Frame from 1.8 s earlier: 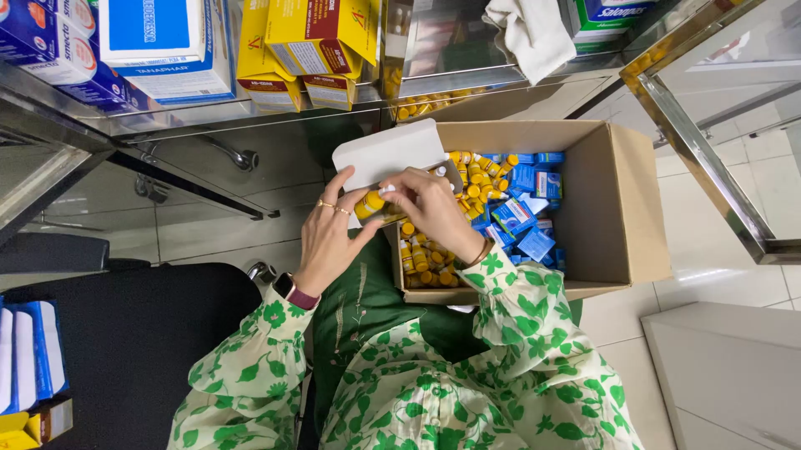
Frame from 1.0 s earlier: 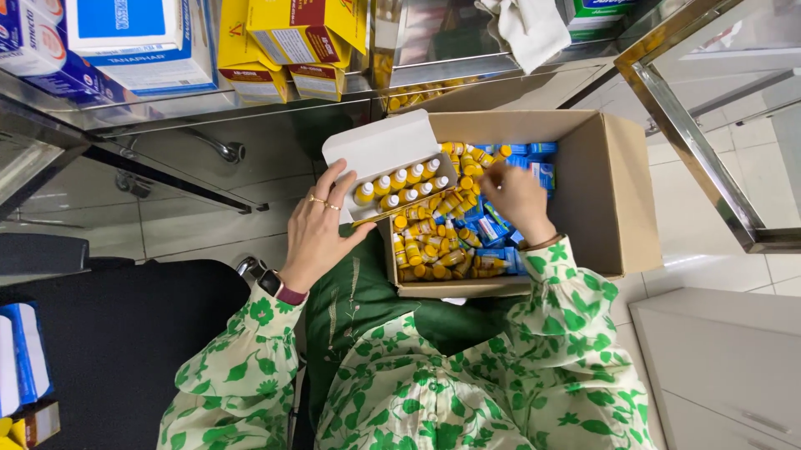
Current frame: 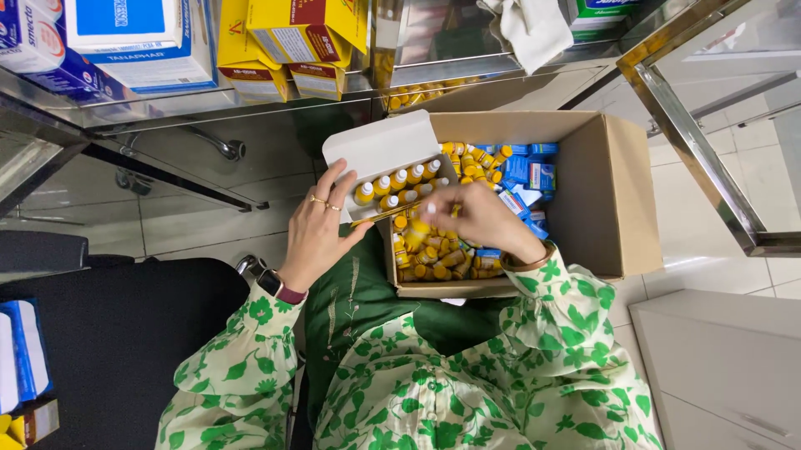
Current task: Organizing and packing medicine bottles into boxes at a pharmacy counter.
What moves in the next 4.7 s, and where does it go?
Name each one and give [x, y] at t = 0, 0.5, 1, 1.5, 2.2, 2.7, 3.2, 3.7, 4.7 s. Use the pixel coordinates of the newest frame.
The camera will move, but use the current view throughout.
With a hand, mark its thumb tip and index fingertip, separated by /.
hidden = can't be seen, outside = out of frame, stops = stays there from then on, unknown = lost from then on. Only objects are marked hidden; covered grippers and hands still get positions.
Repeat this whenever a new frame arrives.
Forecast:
small yellow bottle with white cap: [421, 226] [376, 200] [374, 209] [372, 208] [373, 208] [372, 210] hidden hidden [372, 211]
small yellow bottle with white cap: hidden hidden hidden hidden [447, 242] [412, 187] [355, 200] [349, 199] [348, 200]
left hand: [368, 224]/[352, 174] [366, 226]/[352, 175] [366, 225]/[351, 175] [367, 223]/[351, 173] [366, 223]/[352, 173] [366, 225]/[352, 175] [367, 228]/[333, 160] stops
right hand: [424, 226]/[422, 218] [380, 202]/[388, 191] [378, 206]/[382, 198] [444, 251]/[448, 237] [460, 261]/[444, 242] [412, 202]/[397, 180] [363, 207]/[359, 192] [355, 202]/[355, 193] [435, 235]/[444, 220]

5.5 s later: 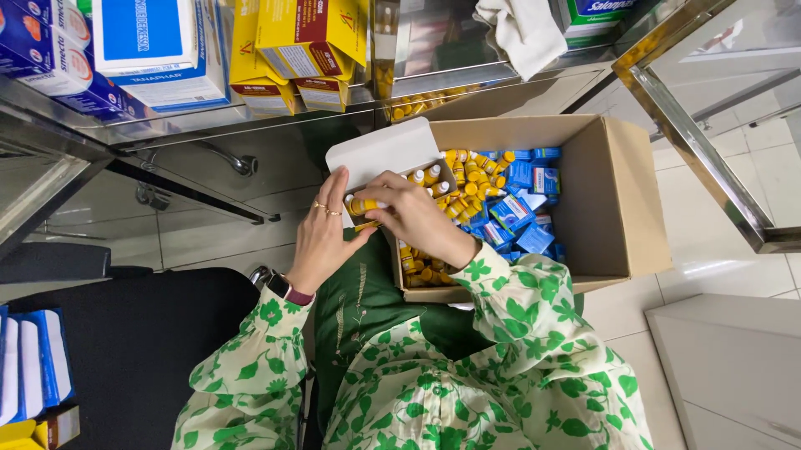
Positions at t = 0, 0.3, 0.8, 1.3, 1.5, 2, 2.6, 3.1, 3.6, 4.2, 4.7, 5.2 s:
yellow medicine carton: [392, 184] [392, 184] [391, 184] [388, 185] [389, 189] [396, 193] [394, 193] [398, 192] [445, 167] [424, 7] [416, 23] [416, 21]
yellow medicine carton: [310, 34] [310, 34] [310, 34] [310, 34] [310, 34] [310, 34] [310, 34] [310, 34] [310, 34] [310, 34] [310, 34] outside
left hand: [371, 230]/[340, 167] [369, 231]/[340, 168] [371, 230]/[339, 168] [348, 211]/[299, 162] [350, 211]/[334, 171] [366, 219]/[369, 202] [365, 222]/[371, 204] [373, 231]/[385, 211] [413, 262]/[408, 230] [381, 229]/[382, 216] [342, 141]/[328, 113] [322, 70]/[277, 16]
right hand: [367, 216]/[359, 197] [365, 222]/[363, 206] [476, 153]/[478, 149] [435, 178]/[436, 164] [433, 179]/[434, 162] [456, 171]/[433, 161] [439, 180]/[432, 162] [430, 187]/[422, 184] [465, 173]/[455, 154] outside outside [497, 57]/[490, 41]

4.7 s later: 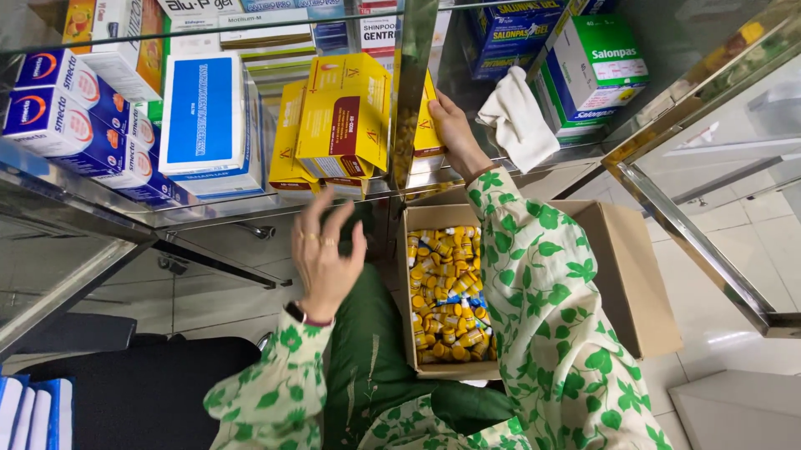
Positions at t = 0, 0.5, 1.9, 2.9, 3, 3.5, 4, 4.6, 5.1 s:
yellow medicine carton: [343, 117] [338, 112] [410, 271] [404, 268] [403, 268] [400, 265] [403, 266] [397, 264] [395, 263]
left hand: [358, 224]/[347, 203] [343, 166]/[310, 129] [377, 290]/[350, 260] [383, 308]/[353, 244] stops
right hand: [432, 100]/[426, 88] [494, 150]/[487, 136] [446, 247]/[447, 253] [466, 256]/[460, 238] [459, 262]/[451, 248] [461, 295]/[450, 291] [466, 292]/[463, 288] [434, 265]/[438, 256] [456, 237]/[465, 225]

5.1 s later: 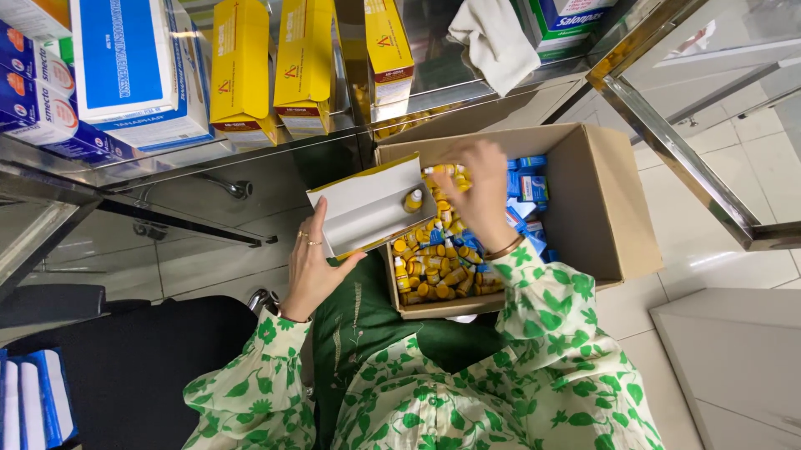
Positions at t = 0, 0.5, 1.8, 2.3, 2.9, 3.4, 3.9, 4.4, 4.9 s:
small yellow bottle with white cap: hidden hidden hidden hidden hidden [456, 203] [429, 201] [399, 207] [399, 204]
right hand: [435, 177]/[445, 163] [455, 228]/[447, 220] [425, 210]/[421, 199] [431, 207]/[432, 199] [440, 213]/[440, 204] [451, 217]/[451, 182] [437, 208]/[437, 193] [398, 210]/[403, 202] [450, 258]/[455, 249]

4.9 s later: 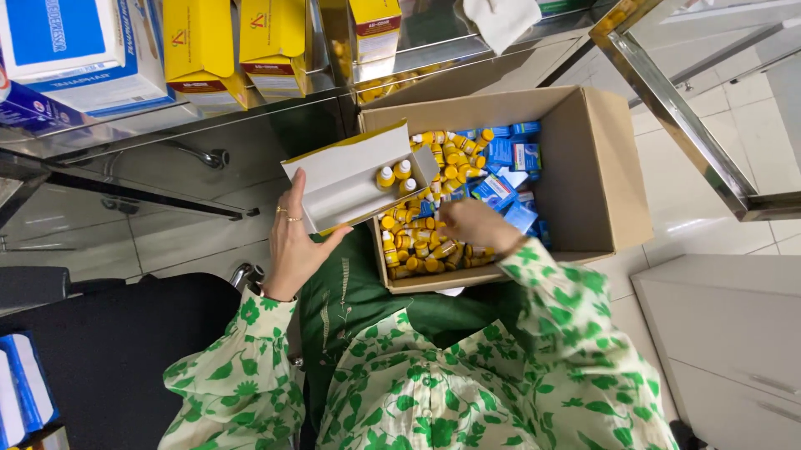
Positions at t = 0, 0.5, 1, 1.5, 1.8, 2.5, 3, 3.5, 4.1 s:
small yellow bottle with white cap: hidden hidden [438, 229] [393, 193] stops
small yellow bottle with white cap: hidden hidden hidden hidden hidden hidden [456, 228] [370, 186] [369, 183]
right hand: [440, 233]/[445, 223] [423, 235]/[422, 231] [456, 222]/[449, 213] [388, 193]/[389, 187] [395, 197]/[401, 189] [437, 264]/[432, 257] [457, 229]/[453, 220] [371, 191]/[376, 184] [442, 252]/[441, 244]

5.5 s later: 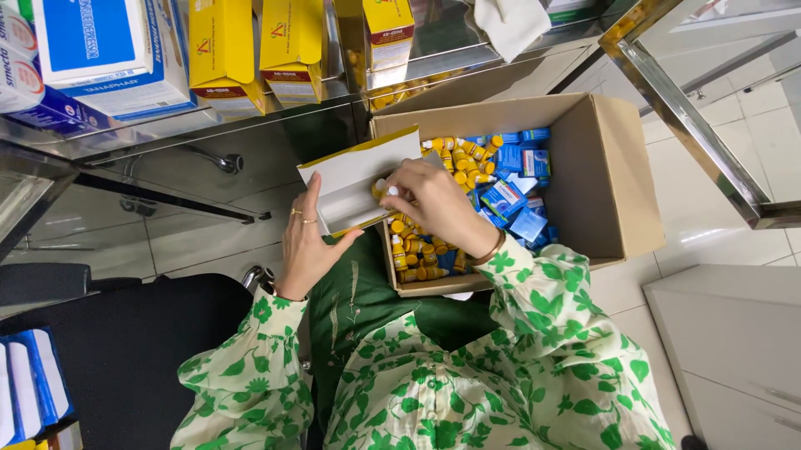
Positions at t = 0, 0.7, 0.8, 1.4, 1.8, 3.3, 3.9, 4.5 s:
right hand: [383, 201]/[390, 189] [464, 188]/[471, 186] [476, 225]/[478, 214] [488, 252]/[491, 245] [485, 259]/[485, 244] [490, 149]/[488, 151] [448, 226]/[454, 220] [390, 197]/[389, 188]

